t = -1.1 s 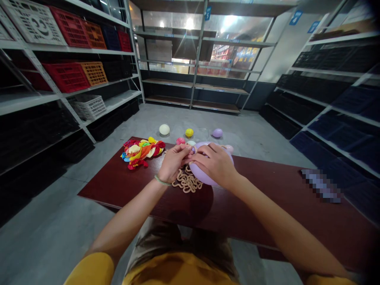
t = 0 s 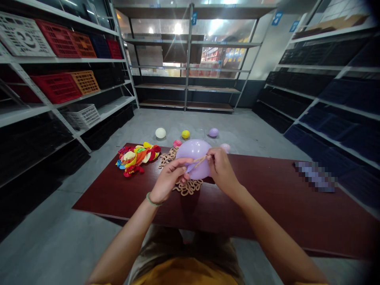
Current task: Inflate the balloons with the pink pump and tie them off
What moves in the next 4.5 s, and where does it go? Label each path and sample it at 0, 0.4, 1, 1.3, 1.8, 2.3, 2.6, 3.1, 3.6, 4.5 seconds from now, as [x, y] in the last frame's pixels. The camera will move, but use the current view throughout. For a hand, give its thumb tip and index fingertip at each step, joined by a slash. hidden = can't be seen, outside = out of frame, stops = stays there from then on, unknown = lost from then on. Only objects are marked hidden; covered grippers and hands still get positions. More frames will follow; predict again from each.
purple balloon: [195, 158] [196, 163] [211, 196] [221, 217] [190, 152] [198, 168] [197, 169] [208, 173] [206, 180] [195, 151]
short tan string: [199, 162] [197, 165] [197, 171] [190, 163] [194, 159] [191, 164] [191, 164] [186, 171] [182, 169] [179, 165]
left hand: [188, 167]/[192, 161] [185, 177]/[193, 164] unknown
right hand: [210, 157]/[207, 159] [205, 156]/[200, 158] [200, 166]/[200, 171] [200, 160]/[195, 161] [200, 145]/[196, 145] [192, 152]/[188, 151] [193, 152]/[189, 152] [183, 161]/[179, 165] [192, 166]/[190, 168] [200, 172]/[201, 176]

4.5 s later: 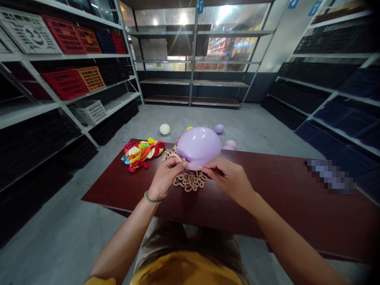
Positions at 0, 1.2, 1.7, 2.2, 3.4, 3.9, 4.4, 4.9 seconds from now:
purple balloon: [199, 147] [205, 179] [200, 175] [191, 169] [196, 183] [197, 194] [200, 193] [202, 187]
short tan string: [183, 161] [182, 165] [180, 157] [177, 148] [174, 169] [177, 167] [182, 163] [184, 163]
left hand: [187, 161]/[181, 168] [187, 161]/[183, 165] [184, 155]/[182, 160] [181, 153]/[181, 155] [175, 168]/[177, 167] [178, 166]/[178, 165] [178, 162]/[178, 165] [180, 164]/[181, 167]
right hand: [204, 169]/[205, 172] [189, 159]/[189, 163] [191, 156]/[190, 157] [188, 154]/[189, 156] [183, 163]/[179, 164] [186, 163]/[186, 167] [199, 161]/[198, 163] [188, 162]/[187, 162]

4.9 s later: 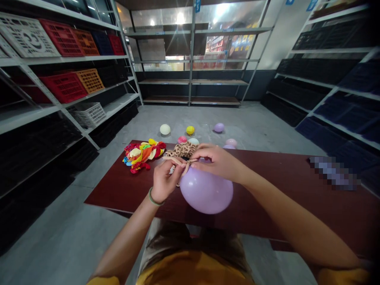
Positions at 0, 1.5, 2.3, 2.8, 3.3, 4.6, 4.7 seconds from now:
purple balloon: [206, 188] [205, 173] [202, 174] [202, 127] [200, 139] hidden hidden
short tan string: [187, 164] [191, 162] [190, 163] [178, 153] [198, 166] hidden hidden
left hand: [183, 165]/[183, 168] [186, 162]/[185, 168] [183, 163]/[181, 169] [179, 152]/[177, 156] [201, 169]/[201, 173] [192, 117]/[185, 109] [184, 121]/[182, 116]
right hand: [191, 163]/[190, 163] [201, 152]/[200, 154] [214, 163]/[209, 171] [221, 138]/[241, 112] [218, 148]/[224, 134] unknown

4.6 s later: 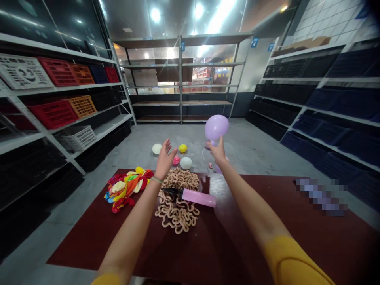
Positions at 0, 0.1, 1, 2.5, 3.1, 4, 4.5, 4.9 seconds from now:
red balloon with gold print: hidden hidden [119, 203] [159, 193] [144, 195] [145, 199] [144, 199] [121, 181]
pink hand pump: [193, 197] [193, 197] [193, 197] [189, 195] [193, 204] [187, 220] [178, 218] [186, 227]
left hand: [177, 148]/[169, 139] [169, 152]/[167, 146] [105, 207]/[109, 203] [166, 194]/[168, 188] [152, 192]/[151, 189] [156, 194]/[155, 192] [151, 191]/[157, 196] [142, 181]/[142, 186]

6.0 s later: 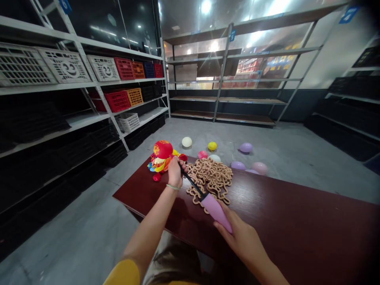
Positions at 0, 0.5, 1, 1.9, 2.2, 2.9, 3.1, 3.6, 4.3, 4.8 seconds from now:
red balloon with gold print: [163, 150] [164, 149] [175, 154] [178, 153] [165, 143] [167, 154] [159, 148] [180, 151] [174, 154] [165, 154]
pink hand pump: [213, 207] [210, 209] [207, 199] [208, 200] [219, 217] [210, 205] [217, 215] [209, 200] [210, 202] [220, 217]
left hand: [181, 158]/[179, 162] [180, 157]/[178, 161] [190, 163]/[189, 168] [194, 164]/[193, 168] [182, 156]/[180, 159] [185, 160]/[184, 163] [178, 154]/[176, 157] [193, 164]/[193, 169] [192, 166]/[191, 171] [179, 154]/[178, 158]
right hand: [220, 220]/[218, 200] [217, 225]/[216, 204] [209, 211]/[210, 195] [212, 211]/[213, 195] [226, 233]/[225, 212] [216, 221]/[215, 201] [226, 233]/[223, 211] [212, 212]/[213, 195] [214, 214]/[214, 199] [228, 233]/[225, 212]

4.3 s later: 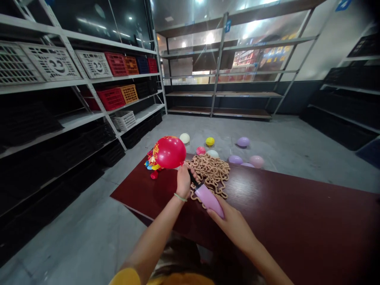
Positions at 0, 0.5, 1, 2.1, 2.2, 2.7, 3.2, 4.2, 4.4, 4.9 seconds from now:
red balloon with gold print: [170, 152] [161, 152] [178, 151] [172, 152] [164, 146] [175, 145] [163, 146] [151, 136] [163, 144] [151, 134]
pink hand pump: [207, 198] [218, 211] [210, 199] [213, 203] [218, 210] [207, 195] [213, 206] [218, 213] [212, 203] [213, 209]
left hand: [189, 163]/[188, 168] [175, 152]/[175, 155] [192, 160]/[192, 166] [190, 157]/[191, 160] [186, 154]/[187, 157] [188, 156]/[190, 163] [184, 150]/[185, 156] [175, 148]/[176, 154] [184, 155]/[185, 161] [175, 149]/[175, 153]
right hand: [212, 210]/[212, 194] [225, 227]/[223, 207] [214, 212]/[214, 194] [218, 218]/[218, 200] [224, 227]/[223, 207] [210, 206]/[211, 190] [218, 221]/[217, 201] [224, 229]/[221, 209] [216, 213]/[214, 198] [219, 223]/[217, 204]

